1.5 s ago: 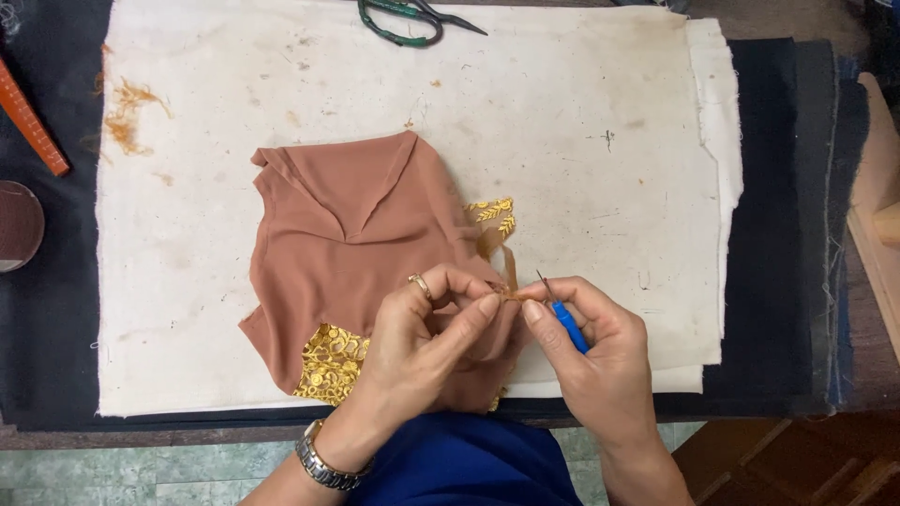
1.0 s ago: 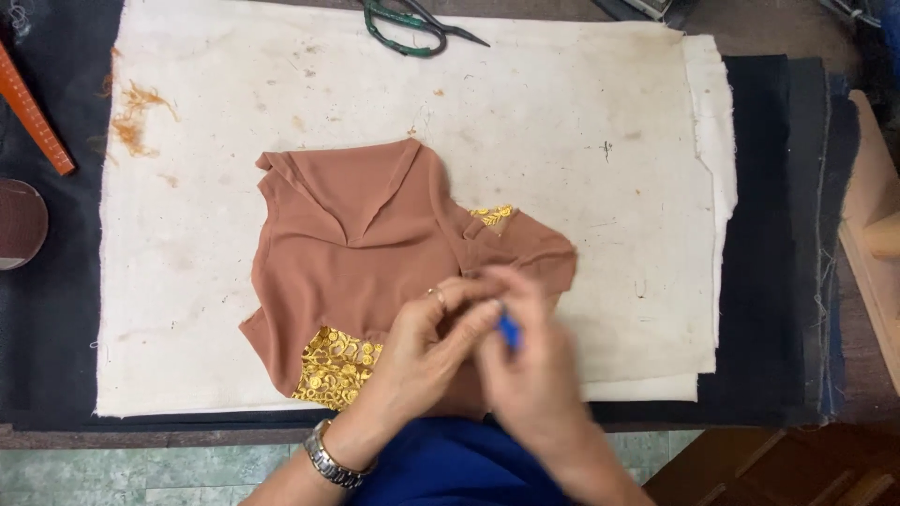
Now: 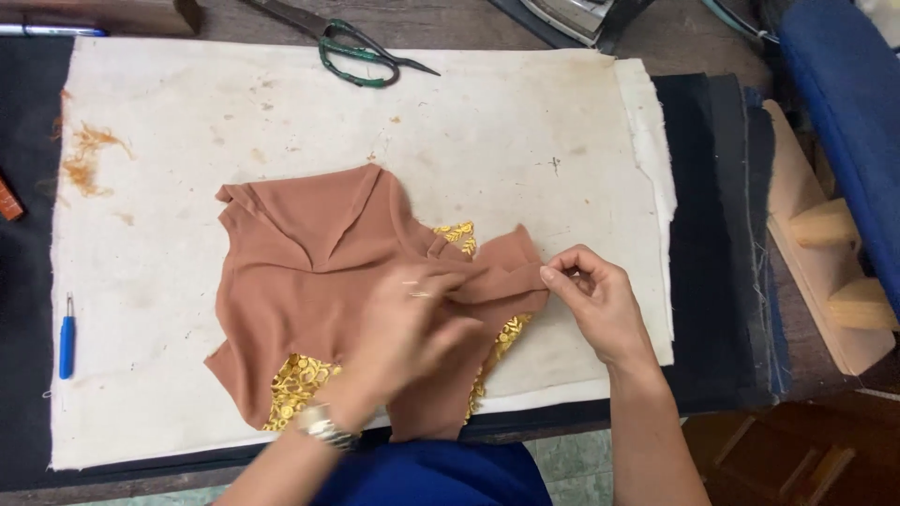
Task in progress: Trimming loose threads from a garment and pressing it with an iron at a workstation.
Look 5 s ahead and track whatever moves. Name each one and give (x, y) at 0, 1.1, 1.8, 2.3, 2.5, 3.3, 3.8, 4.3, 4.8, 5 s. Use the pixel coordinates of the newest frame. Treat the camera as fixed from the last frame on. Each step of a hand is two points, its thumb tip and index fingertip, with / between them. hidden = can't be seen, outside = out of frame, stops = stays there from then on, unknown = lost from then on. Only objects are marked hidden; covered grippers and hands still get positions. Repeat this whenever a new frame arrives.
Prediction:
brown garment with gold lace: (366, 298) (424, 296) (430, 294) (426, 300) (422, 302) (449, 303) (431, 300) (433, 300) (431, 297) (426, 296)
left hand: (477, 323)/(467, 274) (538, 282)/(540, 267) (545, 293)/(546, 278) (558, 301)/(561, 288) (560, 300)/(562, 292) (550, 299)/(559, 302) (551, 290)/(543, 292) (542, 297)/(546, 308) (556, 303)/(551, 310) (550, 303)/(530, 319)
right hand: (544, 273)/(543, 277) (586, 266)/(568, 271) (576, 282)/(567, 267) (561, 310)/(560, 279) (561, 303)/(564, 278) (593, 300)/(584, 299) (567, 292)/(562, 294) (571, 282)/(563, 285) (565, 301)/(557, 290) (564, 289)/(562, 291)

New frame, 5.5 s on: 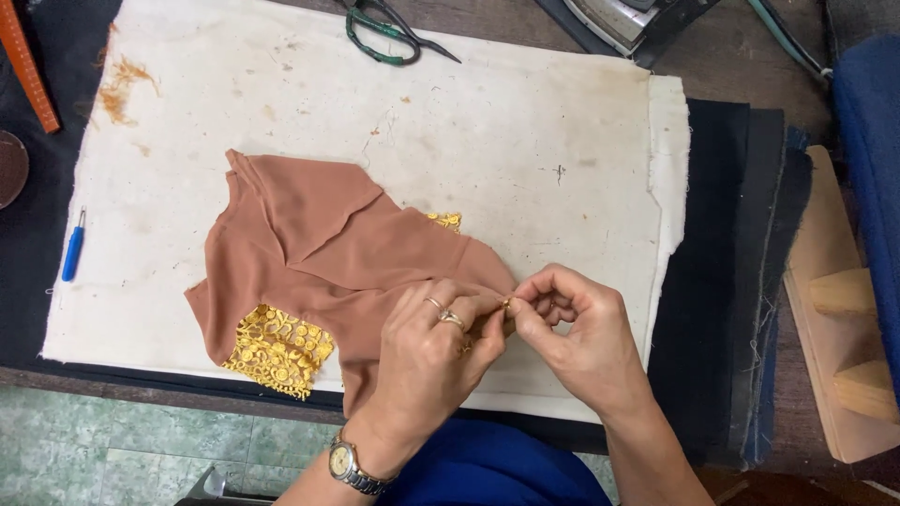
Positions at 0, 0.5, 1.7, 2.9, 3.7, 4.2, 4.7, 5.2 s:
brown garment with gold lace: (337, 274) (337, 274) (337, 273) (345, 276) (361, 339) (330, 269) (360, 230) (361, 242)
steam iron with black handle: (634, 18) (634, 18) (634, 18) (634, 18) (634, 18) (634, 18) (634, 18) outside
left hand: (500, 305)/(495, 306) (483, 311)/(468, 324) (513, 320)/(501, 328) (481, 320)/(464, 311) (238, 262)/(197, 268) (473, 263)/(492, 224) (487, 262)/(497, 219) (486, 263)/(499, 220)
right hand: (513, 306)/(513, 308) (529, 301)/(526, 305) (524, 315)/(515, 300) (540, 289)/(538, 279) (513, 284)/(512, 303) (515, 215)/(525, 227) outside outside

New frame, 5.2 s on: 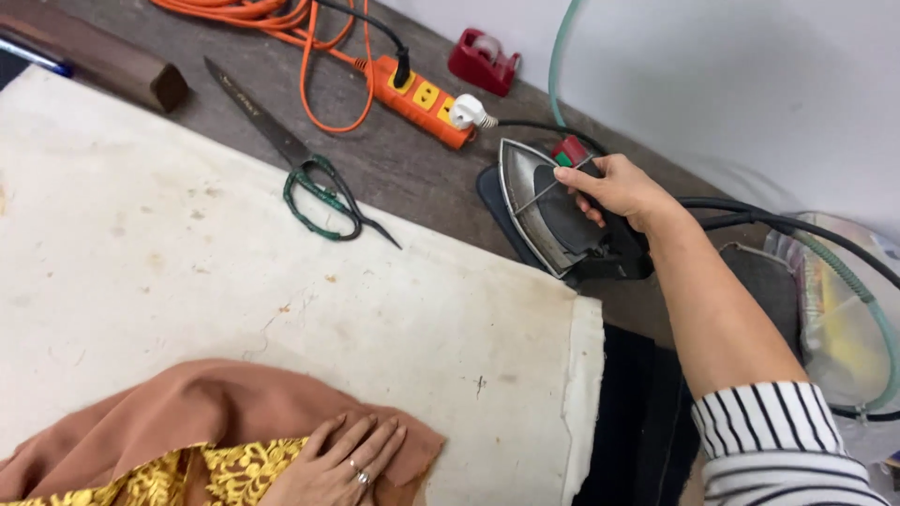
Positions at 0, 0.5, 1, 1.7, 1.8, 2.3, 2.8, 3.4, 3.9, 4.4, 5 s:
brown garment with gold lace: (225, 443) (174, 477) (174, 479) (168, 485) (168, 486) (172, 485) (169, 491) (172, 490) (166, 485) (161, 485) (207, 488)
steam iron with black handle: (574, 208) (565, 407) outside (529, 505) (521, 501) (551, 479) (515, 477) (539, 468) (558, 497) (550, 472) (559, 383)
left hand: (377, 481)/(401, 433) (382, 485)/(408, 428) (409, 463)/(426, 441) (405, 496)/(413, 440) (398, 497)/(411, 440) (383, 494)/(408, 441) (364, 484)/(399, 432) (384, 476)/(401, 440) (422, 447)/(430, 439) (421, 451)/(429, 433) outside
right hand: (557, 173)/(579, 193) (573, 392)/(588, 427) outside outside outside outside/(565, 493) outside/(539, 482) (534, 499)/(547, 462) outside/(567, 498) (550, 475)/(564, 487) (587, 370)/(593, 359)

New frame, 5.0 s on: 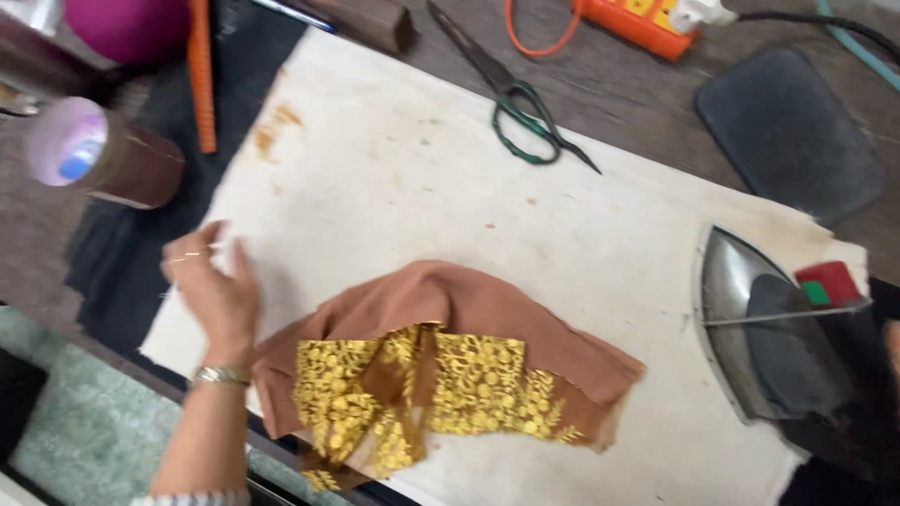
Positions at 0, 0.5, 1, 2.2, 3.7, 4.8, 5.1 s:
brown garment with gold lace: (429, 365) (429, 365) (428, 336) (417, 361) stops
blue seam ripper: hidden (384, 289) (710, 486) (629, 417) (580, 430) (583, 433) (590, 466)
steam iron with black handle: (795, 337) (807, 352) stops
left hand: (246, 248)/(227, 232) (374, 322)/(368, 293) (610, 366)/(621, 342) (561, 372)/(522, 395) (563, 392)/(569, 404) stops
right hand: (846, 325)/(853, 314) (544, 420)/(531, 381) (756, 465)/(689, 444) (626, 419)/(597, 388) (573, 428)/(569, 382) (572, 424)/(571, 381) (575, 420)/(570, 384)

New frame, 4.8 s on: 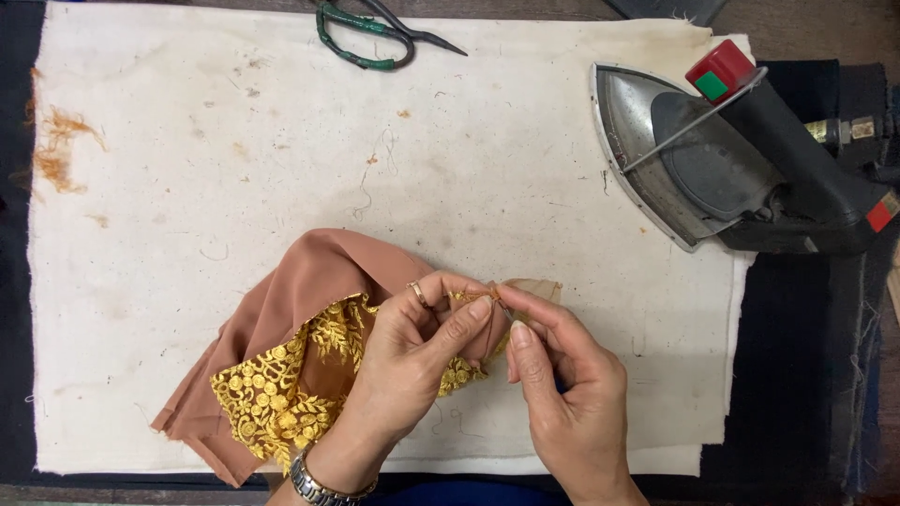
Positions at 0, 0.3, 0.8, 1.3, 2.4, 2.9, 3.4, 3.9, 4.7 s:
blue seam ripper: (532, 337) (551, 368) (567, 383) (559, 377) (558, 376) (554, 335) (549, 343) (554, 339) (546, 380)
left hand: (487, 303)/(496, 311) (492, 309)/(498, 314) (482, 303)/(496, 308) (483, 309)/(499, 310) (486, 303)/(497, 317) (498, 322)/(475, 275) (488, 325)/(468, 312) (478, 316)/(475, 330) (477, 310)/(477, 324)
right hand: (517, 334)/(502, 290) (518, 328)/(502, 293) (526, 340)/(514, 295) (519, 336)/(506, 295) (517, 334)/(503, 298) (509, 323)/(501, 322) (500, 333)/(501, 344) (508, 327)/(506, 316) (506, 344)/(494, 302)

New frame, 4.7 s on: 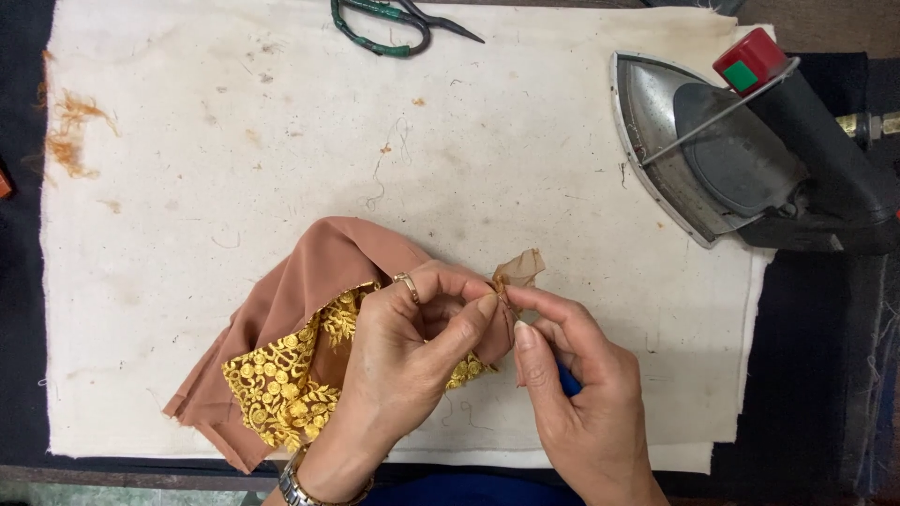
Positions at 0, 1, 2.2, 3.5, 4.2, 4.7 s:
blue seam ripper: (562, 372) (527, 332) (574, 313) (565, 366) (529, 319) (568, 268)
right hand: (521, 335)/(509, 294) (534, 323)/(506, 292) (524, 304)/(516, 305) (523, 330)/(504, 288) (536, 326)/(508, 293) (560, 281)/(546, 298)

